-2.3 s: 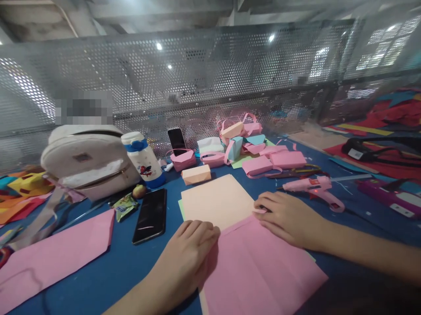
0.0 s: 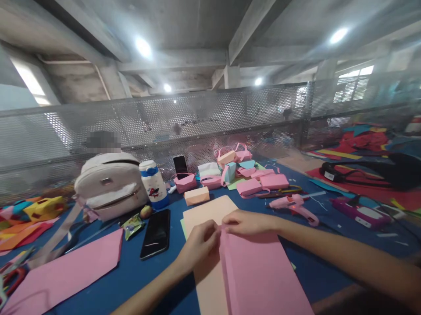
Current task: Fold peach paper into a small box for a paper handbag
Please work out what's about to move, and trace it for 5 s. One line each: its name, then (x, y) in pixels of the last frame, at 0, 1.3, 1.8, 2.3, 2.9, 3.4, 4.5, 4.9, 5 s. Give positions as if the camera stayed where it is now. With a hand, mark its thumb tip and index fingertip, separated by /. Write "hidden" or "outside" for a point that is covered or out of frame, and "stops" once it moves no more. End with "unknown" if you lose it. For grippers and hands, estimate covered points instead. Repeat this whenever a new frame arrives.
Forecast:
pink paper sheet: (262, 273) (264, 279) (265, 278) (264, 279) (262, 280) (263, 281) (261, 280) (258, 281) (257, 281)
left hand: (223, 231)/(218, 241) (222, 238)/(217, 244) (222, 242)/(219, 248) (222, 243)/(219, 249) (225, 245)/(221, 252) (227, 247)/(227, 250) (226, 248)/(225, 253) (220, 252)/(225, 254) (221, 251)/(225, 254)
right hand: (225, 230)/(235, 233) (222, 231)/(226, 238) (222, 229)/(225, 234) (224, 226)/(226, 232) (229, 249)/(230, 246) (229, 243)/(232, 242) (230, 248)/(222, 237) (231, 251)/(221, 239) (231, 251)/(222, 239)

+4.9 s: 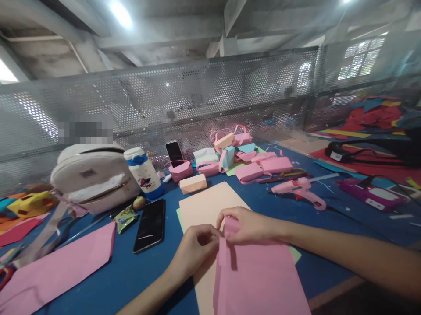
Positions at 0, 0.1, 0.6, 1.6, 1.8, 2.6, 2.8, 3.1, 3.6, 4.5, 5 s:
pink paper sheet: (260, 275) (260, 275) (258, 275) (258, 276) (258, 276) (256, 274) (256, 273) (255, 273) (257, 273) (258, 270) (254, 260)
narrow pink paper strip: (222, 261) (222, 261) (220, 261) (219, 261) (220, 261) (217, 259) (216, 259) (216, 258) (214, 259) (215, 261) (217, 251)
left hand: (218, 244)/(223, 246) (219, 243)/(223, 246) (219, 242)/(223, 245) (220, 243)/(225, 246) (219, 245)/(224, 247) (227, 241)/(224, 247) (227, 241)/(224, 246) (226, 240)/(224, 245) (225, 240)/(225, 247) (223, 244)/(223, 250) (215, 237)/(217, 240)
right hand: (230, 244)/(219, 231) (230, 244)/(219, 230) (230, 247)/(218, 233) (230, 246)/(218, 232) (230, 247)/(218, 232) (229, 245)/(218, 228) (229, 246)/(218, 227) (229, 245)/(218, 227) (230, 246)/(219, 229) (230, 245)/(219, 227) (226, 212)/(210, 207)

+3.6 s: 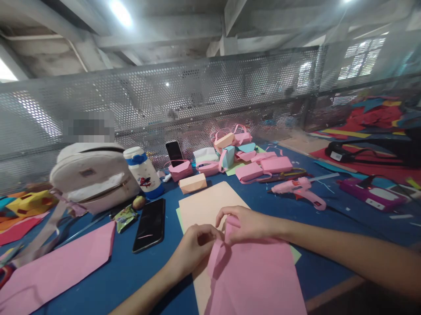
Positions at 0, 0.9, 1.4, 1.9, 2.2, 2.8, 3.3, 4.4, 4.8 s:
pink paper sheet: (257, 273) (258, 270) (254, 259) (237, 241) (235, 230) (235, 230) (236, 233) (238, 237) (238, 237)
narrow pink paper strip: (214, 259) (215, 261) (216, 250) (211, 242) (213, 236) (213, 236) (213, 238) (213, 242) (216, 241)
left hand: (225, 240)/(225, 247) (223, 244)/(223, 250) (215, 236)/(217, 240) (210, 224)/(214, 231) (209, 223)/(215, 230) (209, 222)/(215, 229) (208, 223)/(216, 231) (207, 228)/(212, 234) (209, 229)/(215, 236)
right hand: (230, 245)/(218, 228) (229, 244)/(219, 226) (226, 212)/(210, 207) (233, 253)/(217, 224) (236, 256)/(214, 223) (236, 254)/(214, 230) (237, 250)/(216, 229) (235, 248)/(216, 232) (234, 249)/(215, 234)

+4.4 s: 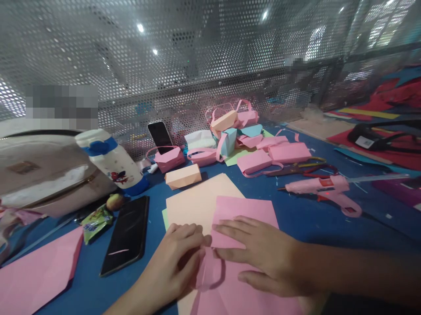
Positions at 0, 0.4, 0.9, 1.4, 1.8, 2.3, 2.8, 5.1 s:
pink paper sheet: (243, 262) (244, 263) (243, 262) (244, 262) (245, 265) (250, 276) (239, 280) (216, 297)
narrow pink paper strip: (207, 269) (212, 267) (207, 272) (204, 272) (212, 284) (213, 266) (192, 249) hidden
left hand: (199, 246)/(207, 255) (202, 250)/(211, 257) (197, 250)/(212, 251) (195, 250)/(210, 252) (203, 258)/(214, 266) (209, 252)/(209, 264) (208, 276)/(205, 255) (220, 228)/(205, 231)
right hand: (240, 280)/(212, 254) (238, 282)/(211, 258) (236, 281)/(209, 260) (236, 280)/(208, 261) (237, 281)/(210, 261) (225, 273)/(209, 246) (196, 221)/(208, 230) unknown

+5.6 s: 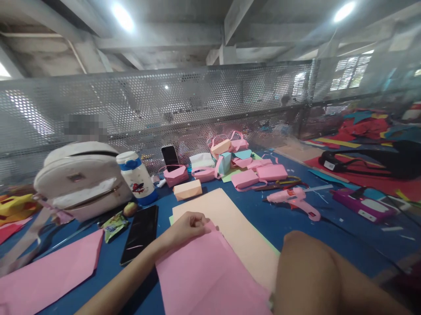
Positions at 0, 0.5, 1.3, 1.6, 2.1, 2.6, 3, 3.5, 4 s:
pink paper sheet: (207, 278) (200, 288) (207, 281) (209, 281) (207, 281) stops
left hand: (215, 228)/(201, 231) (212, 235)/(201, 239) (214, 227)/(207, 241) (212, 228)/(209, 241) (215, 228)/(209, 241) (216, 228)/(206, 240) (212, 226)/(206, 238) (214, 229)/(210, 239) (214, 230)/(205, 240)

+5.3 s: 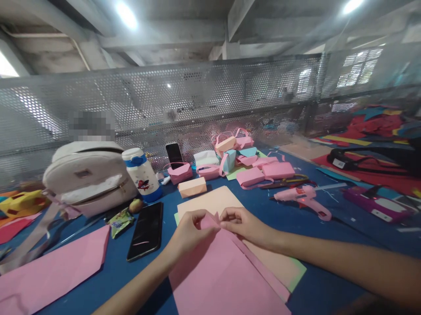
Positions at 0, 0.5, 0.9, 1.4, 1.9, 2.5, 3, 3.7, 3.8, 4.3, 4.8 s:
pink paper sheet: (220, 276) (225, 276) (226, 276) (225, 274) (225, 273) (226, 270) (235, 263) (216, 224) (223, 242) (225, 255) (223, 253)
narrow pink paper strip: (255, 260) (257, 255) (256, 254) (254, 247) (251, 242) (248, 236) (229, 204) stops
left hand: (217, 226)/(216, 227) (218, 230)/(213, 236) (218, 230)/(211, 235) (218, 230)/(212, 233) (216, 228)/(211, 233) (218, 226)/(212, 230) (208, 222)/(206, 219) (184, 239)/(191, 243) (195, 273)/(200, 276) (203, 285)/(202, 303) (218, 302)/(231, 293)
right hand: (218, 225)/(223, 227) (220, 224)/(223, 226) (220, 223)/(224, 226) (219, 221)/(222, 225) (219, 221)/(223, 226) (221, 210)/(223, 217) (237, 219)/(235, 221) (253, 225)/(245, 234) (258, 259)/(253, 264) (252, 270)/(260, 279) (249, 285)/(234, 288)

